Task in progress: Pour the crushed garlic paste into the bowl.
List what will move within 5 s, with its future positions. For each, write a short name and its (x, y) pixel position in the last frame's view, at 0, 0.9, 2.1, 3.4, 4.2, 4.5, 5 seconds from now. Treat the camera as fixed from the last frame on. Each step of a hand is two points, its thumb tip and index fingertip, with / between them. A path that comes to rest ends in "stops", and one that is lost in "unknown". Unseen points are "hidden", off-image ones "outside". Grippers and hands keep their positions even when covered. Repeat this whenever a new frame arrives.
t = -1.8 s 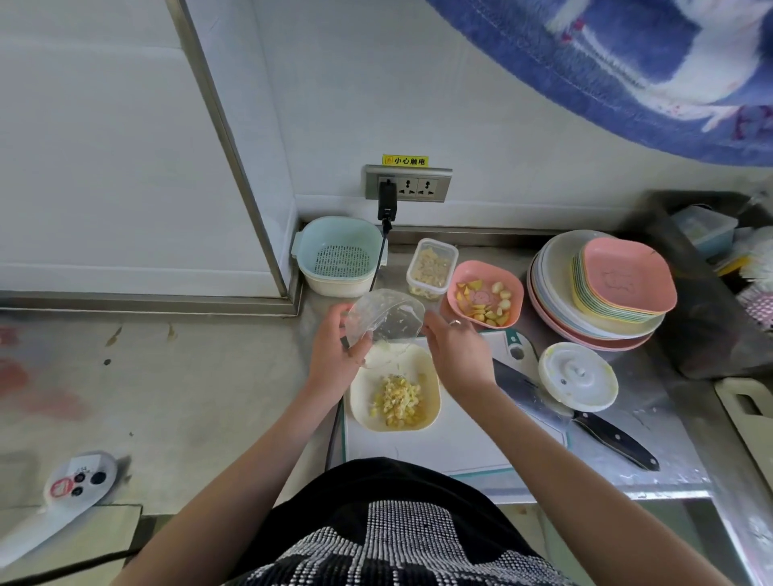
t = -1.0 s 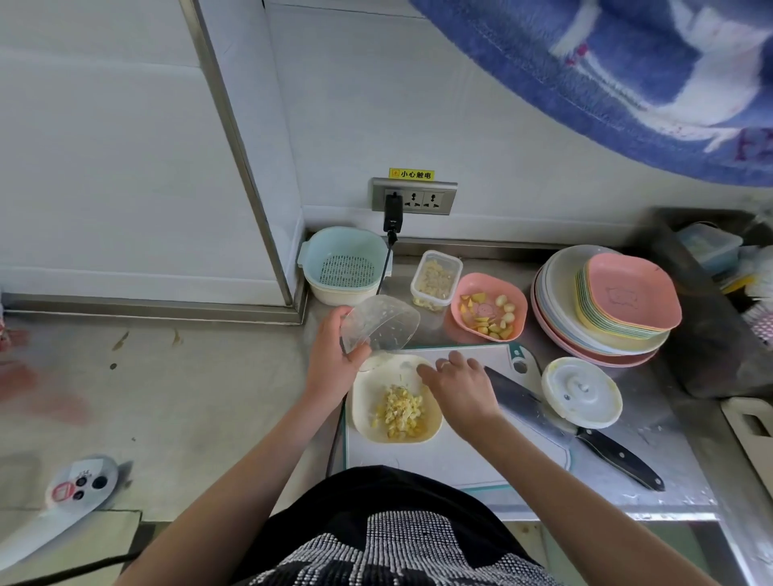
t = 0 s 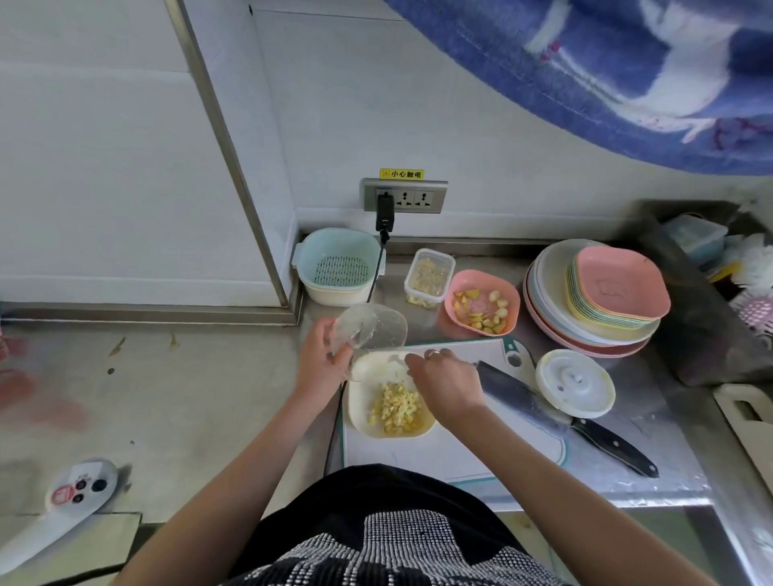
clear plastic chopper container: (370, 330) (370, 328) (382, 333) (378, 320) stops
small white plastic spoon: (397, 360) (370, 344) (409, 369) (367, 339) hidden hidden hidden
left hand: (350, 340)/(338, 322) (344, 326)/(347, 331) (361, 344)/(351, 324) (341, 320)/(374, 338) (351, 315)/(363, 327) (368, 331)/(364, 329) (365, 334)/(355, 326)
right hand: (418, 365)/(411, 358) (395, 330)/(393, 336) (424, 369)/(425, 368) (391, 342)/(392, 345) (418, 305)/(417, 317) (395, 304)/(398, 311) (397, 334)/(402, 339)

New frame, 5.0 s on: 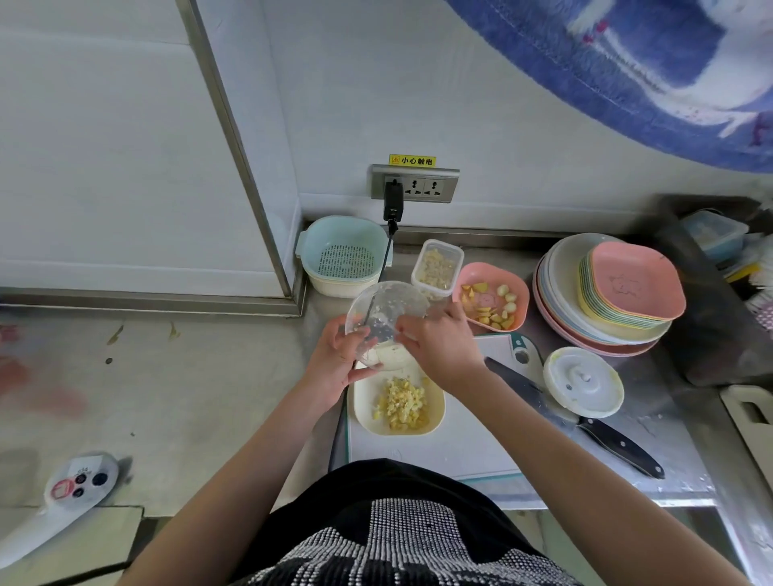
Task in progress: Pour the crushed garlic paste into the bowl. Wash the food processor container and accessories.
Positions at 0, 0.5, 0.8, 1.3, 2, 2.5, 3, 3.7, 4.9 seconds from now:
clear plastic chopper container: (386, 317) (389, 319) (393, 323) (389, 327) (329, 342) (315, 379) (311, 403) (260, 428) (407, 403)
small white plastic spoon: hidden hidden (406, 348) (422, 375) (477, 377) (431, 391) (400, 318) (313, 348) (320, 352)
cream square bowl: (399, 393) (399, 393) (399, 393) (399, 393) (399, 393) (397, 391) (357, 331) (284, 349) (287, 349)
left hand: (373, 330)/(362, 320) (374, 330)/(364, 322) (370, 342)/(362, 324) (368, 346)/(360, 326) (304, 345)/(317, 357) (284, 365)/(293, 390) (284, 373)/(275, 411) (221, 402)/(208, 440) (382, 381)/(365, 401)
right hand: (406, 331)/(411, 336) (416, 330)/(420, 334) (419, 345)/(414, 340) (434, 367)/(433, 364) (485, 381)/(481, 392) (439, 407)/(440, 394) (403, 340)/(403, 336) (311, 363)/(330, 349) (403, 320)/(390, 310)

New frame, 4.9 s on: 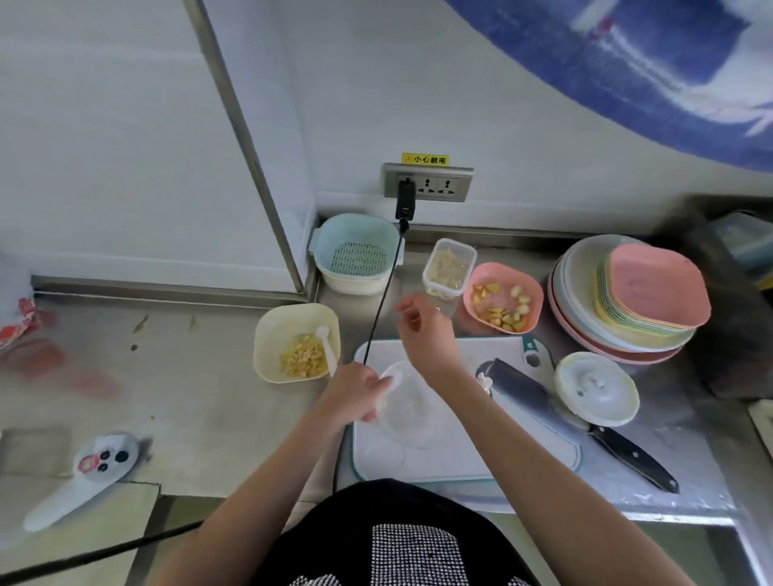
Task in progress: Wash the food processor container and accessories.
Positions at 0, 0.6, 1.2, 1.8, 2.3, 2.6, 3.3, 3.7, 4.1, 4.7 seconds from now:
clear plastic chopper container: (411, 401) (392, 436) (423, 391) (408, 381) (404, 378) (409, 370) (467, 374) (509, 382) (538, 380) (746, 546)
small white plastic spoon: (327, 348) (319, 332) (495, 348) (453, 352) (454, 344) (452, 319) (451, 366) (494, 375) (526, 371) (745, 498)
chopper blade with white shaft: (484, 382) (484, 382) (484, 382) (463, 379) (468, 367) (471, 342) (460, 383) (502, 390) (531, 389) (747, 542)
round white chopper lid: (597, 388) (597, 388) (597, 388) (597, 388) (597, 388) (597, 388) (596, 387) (588, 378) (652, 371) outside
left hand: (388, 378)/(369, 397) (370, 417)/(362, 419) (392, 399)/(397, 382) (381, 388)/(379, 373) (375, 388)/(373, 368) (381, 381)/(383, 362) (436, 383)/(438, 367) (479, 392)/(477, 375) (504, 383)/(508, 368) (716, 502)/(732, 502)
right hand: (409, 319)/(397, 309) (336, 360)/(326, 351) (503, 385)/(499, 366) (460, 388)/(457, 364) (461, 367)/(464, 354) (469, 340)/(469, 320) (574, 385)/(641, 379) (540, 376)/(593, 338) (594, 378)/(661, 325) outside

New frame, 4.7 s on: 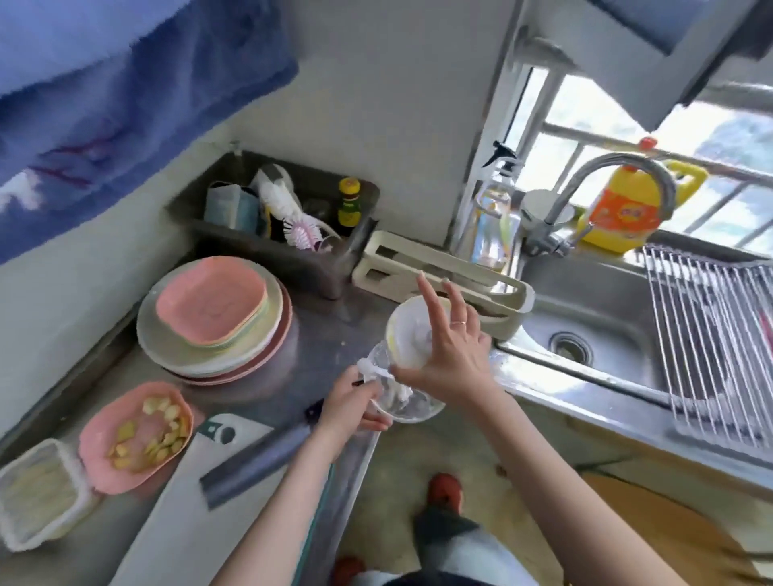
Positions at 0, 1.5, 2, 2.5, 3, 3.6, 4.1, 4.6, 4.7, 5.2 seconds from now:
clear plastic chopper container: (405, 389) (561, 305) (579, 304) (586, 288) (616, 283) (612, 292) (611, 275) stops
small white plastic spoon: (377, 371) (551, 297) (570, 295) (574, 277) (603, 268) (613, 259) hidden hidden hidden hidden
chopper blade with white shaft: (400, 393) (563, 313) (585, 312) (586, 296) (617, 289) (611, 297) (610, 278) stops
round white chopper lid: (419, 331) (585, 350) (601, 354) stops
chrome faucet handle: (563, 245) (563, 245) (568, 245) (575, 252) (588, 243) stops
left hand: (376, 387)/(379, 376) (548, 310)/(534, 301) (562, 306)/(551, 291) (562, 288)/(565, 275) (593, 282)/(608, 270) (592, 293)/(593, 279) (597, 289)/(601, 275) (592, 287)/(590, 272) stops
right hand: (389, 368)/(420, 273) (573, 367)/(582, 326) (586, 229)/(577, 222) (592, 254)/(583, 257) (621, 267)/(607, 264) (614, 262)/(618, 262) (623, 244)/(622, 255) (633, 251)/(622, 249) (627, 250)/(624, 249) (623, 250)/(613, 254)

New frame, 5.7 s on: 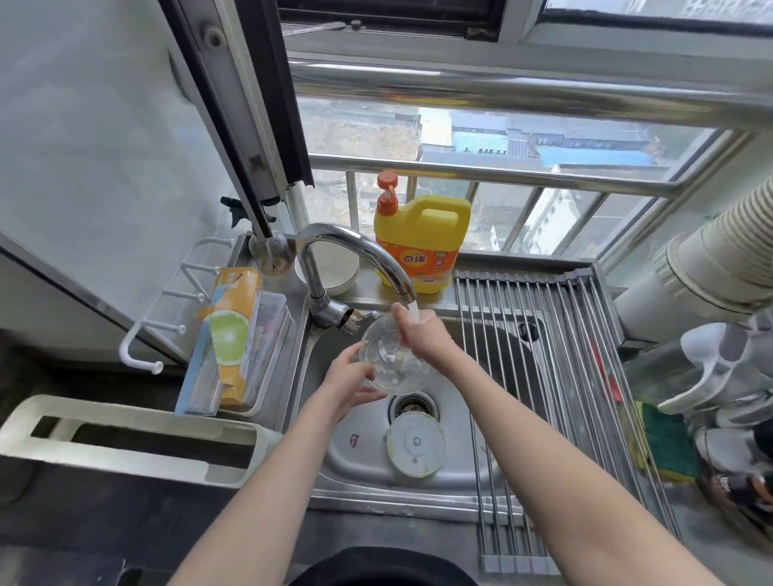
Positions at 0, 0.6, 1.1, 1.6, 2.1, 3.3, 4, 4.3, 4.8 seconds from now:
clear plastic chopper container: (396, 353) (397, 358) (399, 356) (399, 355) (400, 363) (411, 355) (411, 359) (402, 363) (401, 364)
small white plastic spoon: hidden hidden hidden (417, 303) hidden (477, 329) (500, 355) stops
chopper blade with white shaft: (391, 360) (393, 360) (394, 362) (397, 360) hidden (411, 362) (413, 362) (410, 351) (405, 330)
left hand: (369, 383)/(376, 346) (370, 385)/(380, 351) (373, 383)/(385, 351) (373, 384)/(383, 350) (375, 389)/(388, 356) (383, 382)/(392, 350) (383, 386)/(388, 354) (380, 392)/(389, 358) (377, 392)/(382, 362)
right hand: (393, 303)/(400, 337) (387, 313)/(384, 316) (392, 310)/(386, 301) (409, 304)/(406, 306) (395, 320)/(385, 311) (490, 297)/(490, 303) (483, 332)/(477, 322) (411, 365)/(404, 361) (411, 336)/(408, 328)

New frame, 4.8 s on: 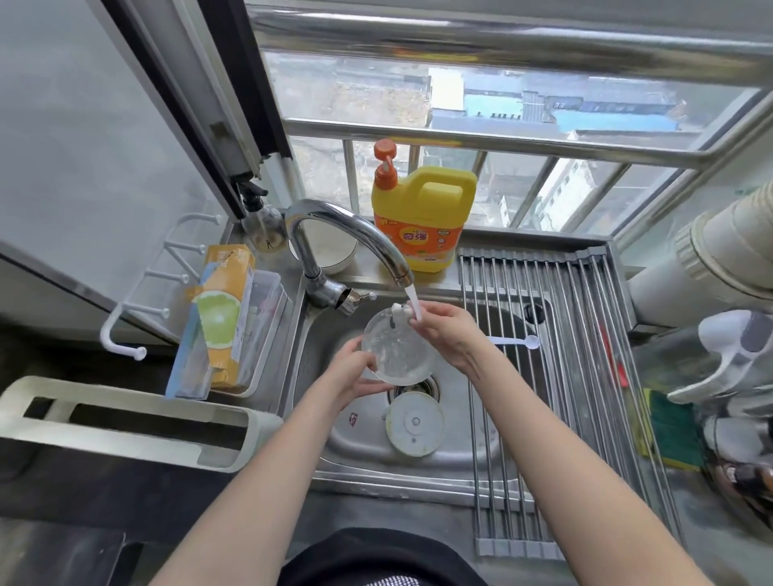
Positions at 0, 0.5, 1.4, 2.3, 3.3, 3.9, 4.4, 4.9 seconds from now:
chopper blade with white shaft: (403, 313) (426, 316) (396, 314) (401, 320) (409, 316) (395, 324) (457, 327) (503, 312)
right hand: (409, 319)/(407, 311) (425, 331)/(425, 313) (395, 307)/(408, 308) (406, 313)/(410, 315) (424, 315)/(435, 322) (403, 314)/(403, 314) (461, 319)/(461, 317) (510, 305)/(501, 304)

